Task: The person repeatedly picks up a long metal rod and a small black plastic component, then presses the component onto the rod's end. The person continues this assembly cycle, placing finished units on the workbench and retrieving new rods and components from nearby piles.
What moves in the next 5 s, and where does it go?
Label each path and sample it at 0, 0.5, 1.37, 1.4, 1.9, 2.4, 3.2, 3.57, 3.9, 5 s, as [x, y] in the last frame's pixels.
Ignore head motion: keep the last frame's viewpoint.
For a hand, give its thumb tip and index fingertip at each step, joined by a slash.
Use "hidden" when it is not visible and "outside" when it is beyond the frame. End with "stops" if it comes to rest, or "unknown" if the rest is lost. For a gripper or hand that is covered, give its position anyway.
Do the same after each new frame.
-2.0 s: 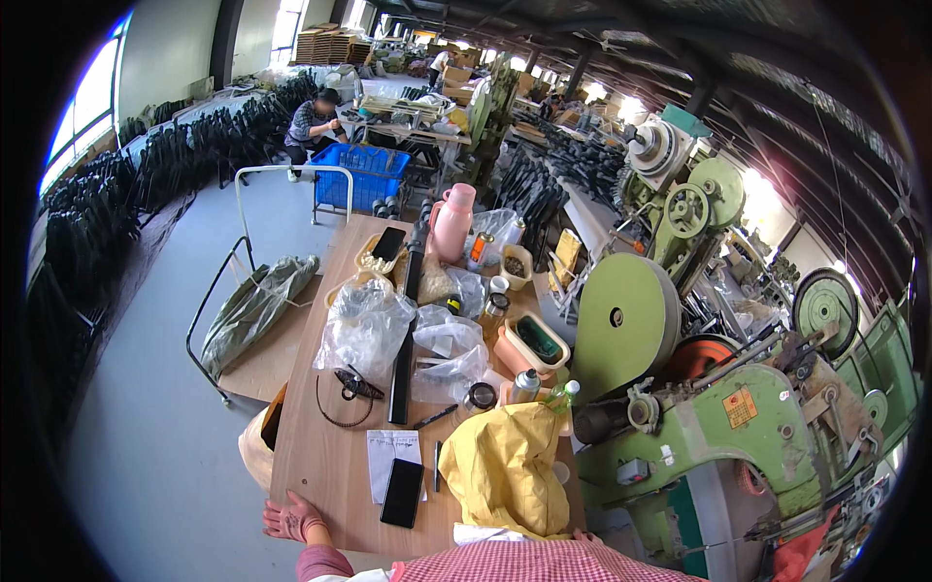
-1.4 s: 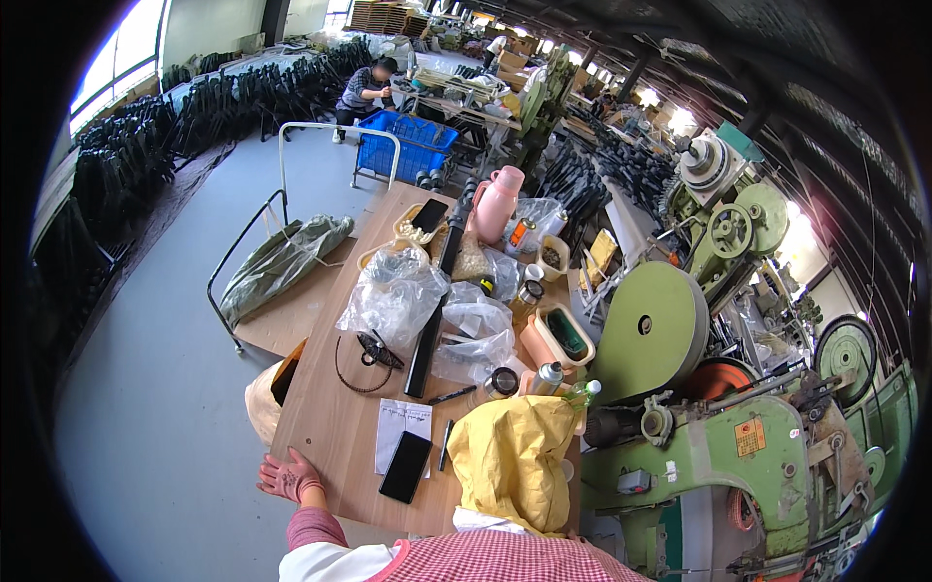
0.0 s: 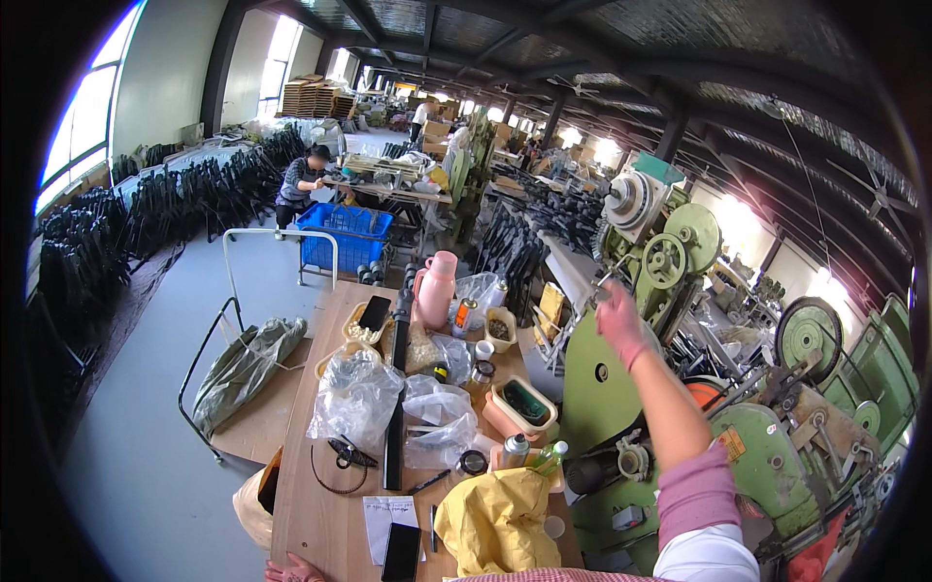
left hand: [289, 556]/[266, 563] [289, 557]/[267, 565] [288, 559]/[266, 566] [288, 559]/[266, 566] [287, 558]/[266, 564] [286, 557]/[263, 562] [290, 561]/[262, 560] outside outside outside
right hand: [602, 305]/[601, 284] [608, 258]/[618, 224] [588, 272]/[611, 234] [588, 273]/[611, 236] [546, 446]/[562, 402] [542, 568]/[559, 545] [582, 575]/[590, 566] [614, 576]/[617, 567] [647, 575]/[646, 567] [662, 578]/[654, 574]

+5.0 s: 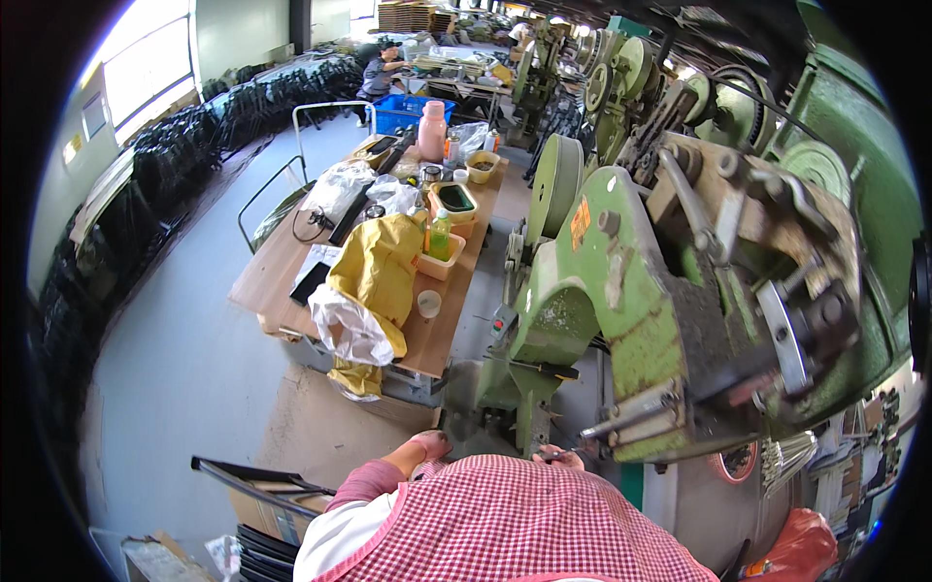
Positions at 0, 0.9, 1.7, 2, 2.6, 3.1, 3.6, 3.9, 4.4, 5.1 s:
black metal rod with gray plastic joint: hidden hidden outside outside [712, 456] [656, 441] [697, 429] [702, 431] [651, 470] [574, 436]
small black plastic clip: hidden hidden [711, 405] [711, 405] [711, 405] [710, 416] [708, 433] [709, 469] hidden hidden
left hand: [450, 447]/[446, 442] [498, 498]/[490, 495] [477, 484]/[472, 478] [482, 484]/[473, 479] [694, 464]/[688, 462] [639, 447]/[643, 456] [686, 411]/[685, 426] [696, 408]/[695, 428] [633, 418]/[644, 428] [592, 433]/[591, 440]
right hand: [544, 456]/[544, 450] [613, 521]/[613, 519] [619, 541]/[623, 537] outside [681, 504]/[680, 502] [680, 415]/[680, 412] [700, 441]/[693, 443] [704, 470]/[694, 465] [653, 471]/[645, 470] [597, 505]/[614, 478]

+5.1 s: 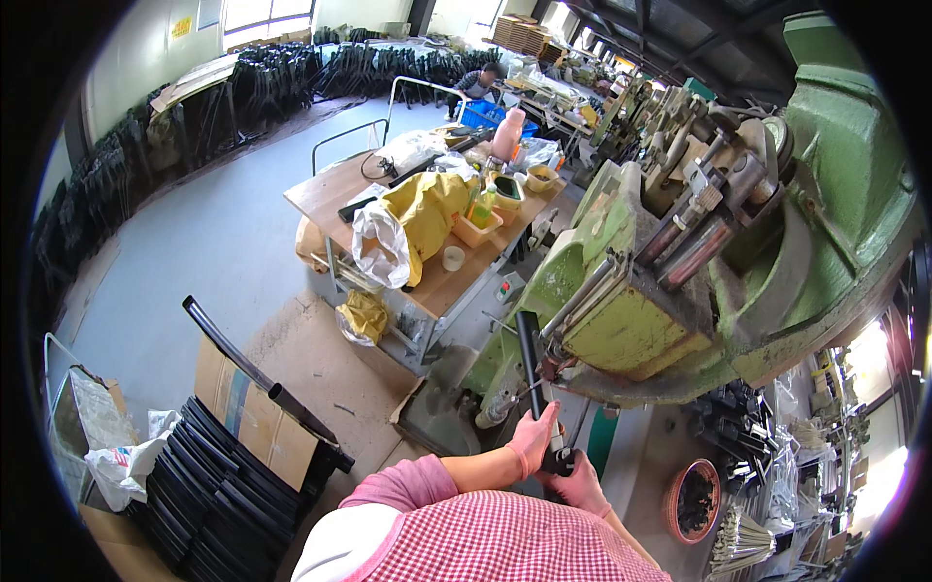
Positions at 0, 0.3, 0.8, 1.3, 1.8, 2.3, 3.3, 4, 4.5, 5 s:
black metal rod with gray plastic joint: [537, 390] [539, 389] [541, 389] [540, 351] [525, 349] [501, 354] [529, 421] [756, 375] stops
black metal rod with gray plastic joint: outside outside outside outside outside outside outside outside outside [641, 466]
left hand: [556, 399]/[553, 412] [554, 400]/[551, 412] [559, 410]/[552, 410] [516, 397]/[524, 383] [524, 367]/[524, 394] [492, 349]/[486, 359] [453, 333]/[458, 347] [435, 444]/[432, 446] [575, 503]/[578, 501] [642, 442]/[637, 454]
right hand: [537, 474]/[563, 461] [535, 471]/[564, 458] [540, 469]/[552, 458] [552, 385]/[540, 394] [530, 395]/[531, 376] [511, 410]/[535, 395] [528, 418]/[535, 416] [664, 563]/[676, 572] outside [653, 466]/[653, 463]

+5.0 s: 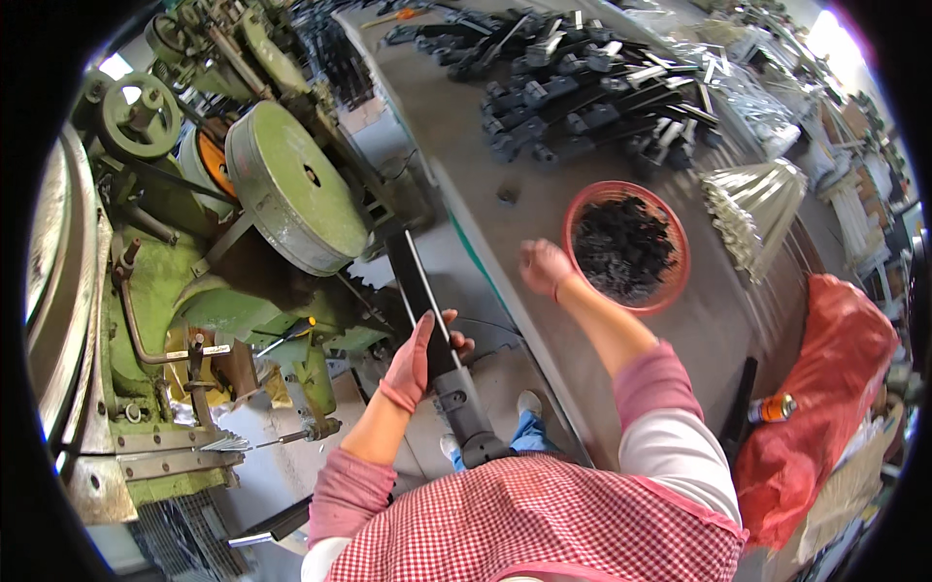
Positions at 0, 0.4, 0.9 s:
black metal rod with gray plastic joint: [440, 356] [429, 377] [398, 404]
small black plastic clip: [507, 194] [501, 226] [458, 437]
left hand: [429, 314]/[452, 318] [432, 370]/[453, 378] [411, 358]/[432, 359]
right hand: [531, 262]/[528, 257] [504, 230]/[505, 226] [493, 418]/[483, 412]

